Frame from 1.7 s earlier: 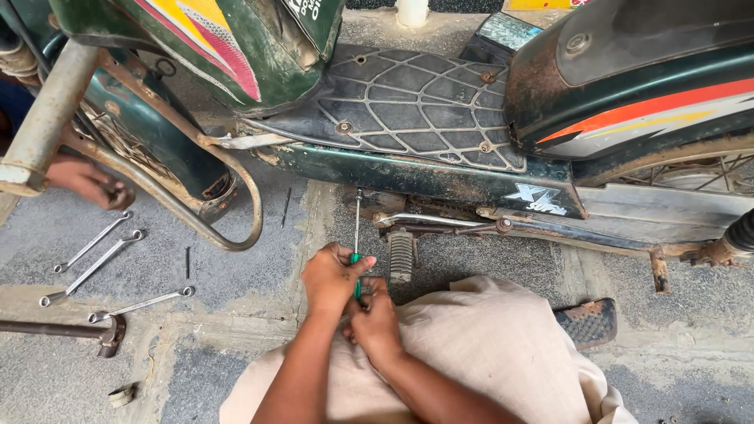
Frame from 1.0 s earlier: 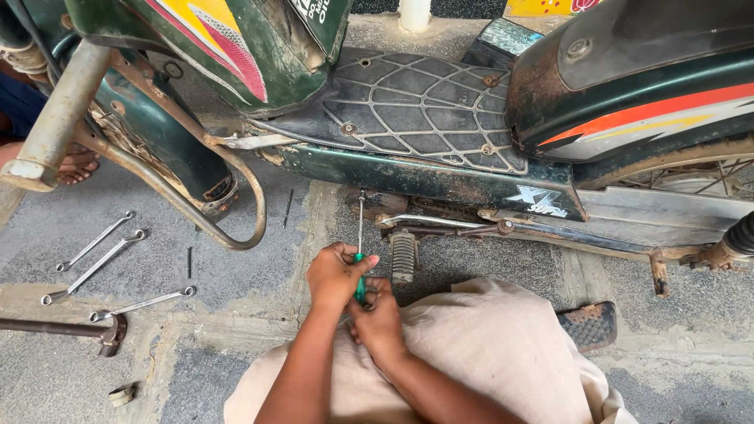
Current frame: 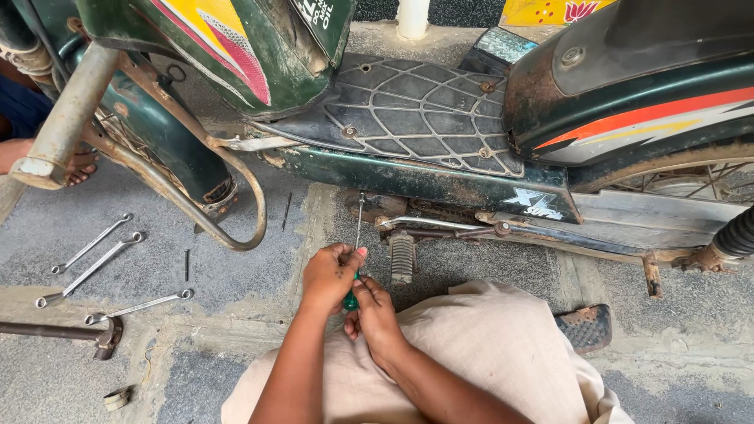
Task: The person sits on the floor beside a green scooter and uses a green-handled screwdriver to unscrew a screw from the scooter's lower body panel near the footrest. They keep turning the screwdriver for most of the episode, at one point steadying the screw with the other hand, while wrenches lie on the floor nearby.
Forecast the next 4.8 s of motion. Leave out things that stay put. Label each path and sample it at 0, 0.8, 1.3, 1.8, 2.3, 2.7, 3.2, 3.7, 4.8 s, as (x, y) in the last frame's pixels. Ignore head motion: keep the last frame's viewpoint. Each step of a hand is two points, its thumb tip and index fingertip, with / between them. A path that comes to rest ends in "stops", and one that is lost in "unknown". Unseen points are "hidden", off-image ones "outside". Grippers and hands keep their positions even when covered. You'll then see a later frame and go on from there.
green-handled screwdriver: (356, 256) (376, 272) (382, 266) (381, 267) (382, 266) (380, 263) (380, 263) (379, 263) (367, 256)
left hand: (365, 251)/(357, 257) (353, 221)/(351, 223) (356, 198)/(355, 214) (356, 197)/(352, 208) (361, 199)/(351, 201) (358, 196)/(353, 209) (366, 200)/(349, 200) (361, 196)/(351, 201) (337, 208)/(333, 212)
right hand: (356, 283)/(346, 282) (383, 284)/(370, 285) (391, 281)/(384, 288) (391, 281)/(383, 287) (390, 280)/(383, 287) (389, 279)/(381, 284) (387, 278)/(379, 283) (387, 278)/(379, 283) (372, 273)/(364, 273)

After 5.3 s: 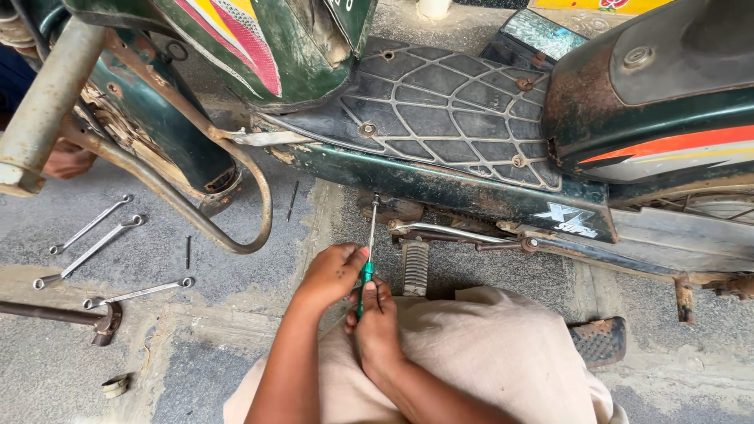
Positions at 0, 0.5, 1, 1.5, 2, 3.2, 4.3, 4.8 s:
left hand: (366, 247)/(359, 262) (370, 251)/(373, 259) (374, 251)/(371, 253) (361, 243)/(368, 252) (370, 244)/(371, 250) (373, 239)/(376, 247) (367, 238)/(375, 243) (378, 240)/(371, 241)
right hand: (370, 284)/(359, 283) (362, 288)/(355, 284) (349, 319)/(369, 289) (348, 313)/(354, 284) (342, 322)/(360, 302) (356, 296)/(359, 288) (361, 292)/(353, 282) (354, 310)/(376, 282)

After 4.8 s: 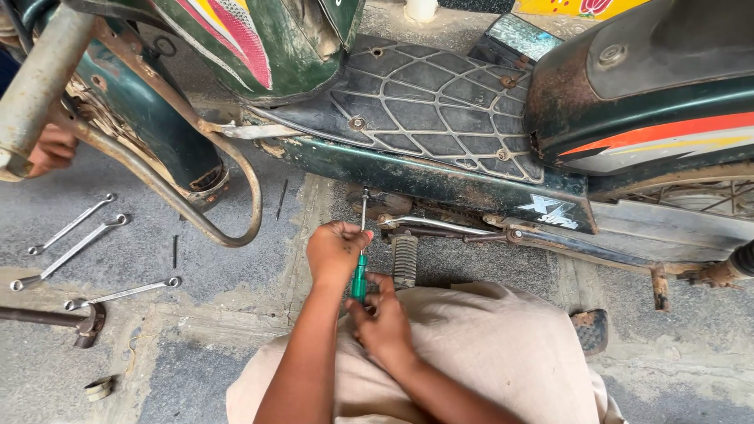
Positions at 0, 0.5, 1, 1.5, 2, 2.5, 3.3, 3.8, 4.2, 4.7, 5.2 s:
left hand: (370, 234)/(362, 235) (366, 225)/(371, 232) (365, 227)/(363, 230) (370, 230)/(366, 233) (357, 241)/(349, 262) (367, 253)/(361, 264) (375, 255)/(365, 260) (362, 243)/(364, 260) (362, 254)/(357, 245) (375, 256)/(362, 243) (355, 246)/(364, 261)
right hand: (347, 303)/(368, 276) (353, 285)/(356, 273) (345, 312)/(359, 289) (350, 288)/(360, 282) (369, 267)/(347, 283) (364, 272)/(347, 285) (368, 276)/(353, 282) (340, 307)/(356, 278) (354, 289)/(374, 259) (348, 308)/(370, 286) (345, 307)/(351, 285)

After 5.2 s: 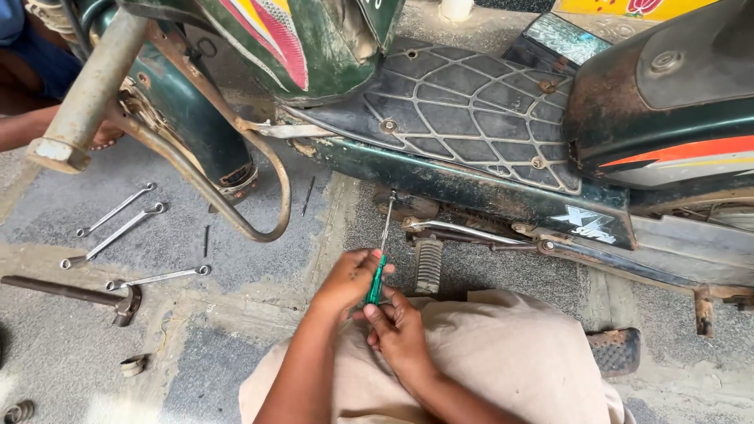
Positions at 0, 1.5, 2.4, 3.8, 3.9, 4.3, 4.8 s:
left hand: (377, 249)/(385, 264) (390, 253)/(381, 256) (388, 260)/(387, 253) (392, 257)/(382, 242) (390, 258)/(380, 243) (382, 251)/(383, 238) (397, 261)/(378, 241)
right hand: (364, 310)/(371, 288) (364, 315)/(375, 290) (359, 313)/(386, 279) (359, 316)/(376, 288) (359, 315)/(375, 287) (354, 310)/(373, 278) (368, 313)/(388, 284)

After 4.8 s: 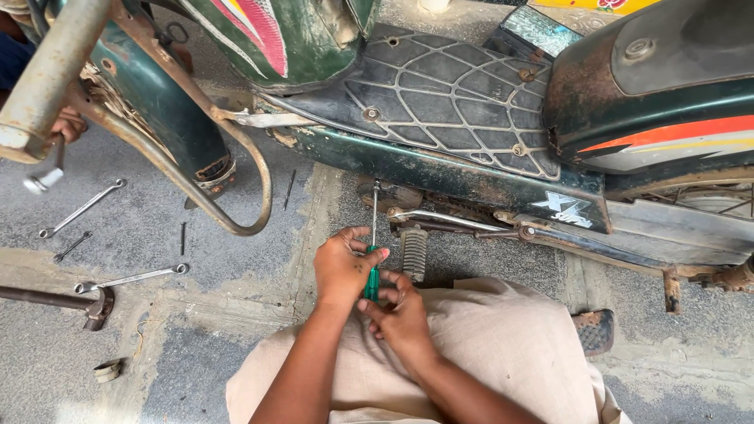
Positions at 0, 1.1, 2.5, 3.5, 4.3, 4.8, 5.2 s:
left hand: (387, 254)/(368, 234) (394, 257)/(370, 247) (378, 246)/(384, 264) (385, 257)/(375, 251) (384, 256)/(365, 242) (380, 253)/(369, 247) (369, 245)/(373, 246)
right hand: (359, 306)/(378, 277) (371, 290)/(368, 292) (385, 265)/(370, 283) (357, 293)/(356, 292) (366, 281)/(361, 274) (364, 281)/(358, 275) (362, 287)/(355, 277)

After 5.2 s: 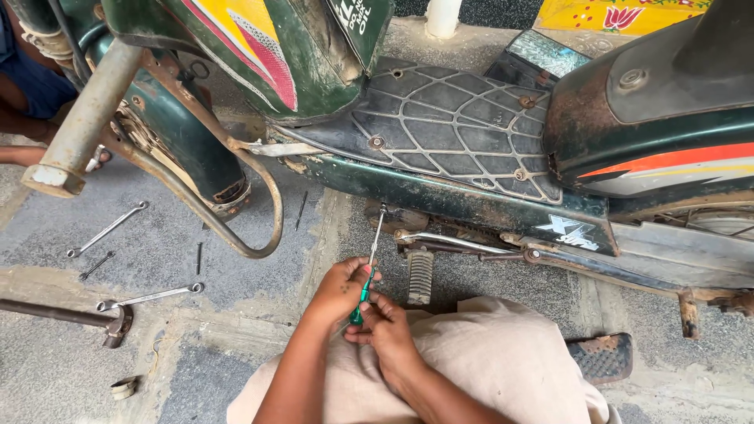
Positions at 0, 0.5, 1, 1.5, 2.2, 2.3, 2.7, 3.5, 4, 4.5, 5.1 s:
green-handled screwdriver: (370, 269) (370, 266) (376, 270) (397, 278) (412, 271) (412, 272) (411, 273) (392, 268) (386, 267) (390, 268) (379, 271)
left hand: (370, 264)/(374, 265) (378, 264)/(367, 260) (389, 272)/(376, 268) (369, 237)/(369, 234) (378, 205)/(363, 215) (379, 205)/(362, 215) (386, 209)/(363, 209) (332, 216)/(360, 222) (381, 247)/(376, 256) (377, 248)/(384, 259) (381, 267)/(387, 271)
right hand: (363, 305)/(356, 296) (358, 311)/(351, 309) (372, 298)/(366, 291) (404, 300)/(388, 292) (421, 295)/(409, 294) (420, 296)/(410, 295) (420, 296)/(409, 291) (397, 293)/(390, 285) (391, 293)/(384, 286) (395, 291)/(386, 285) (373, 300)/(373, 287)

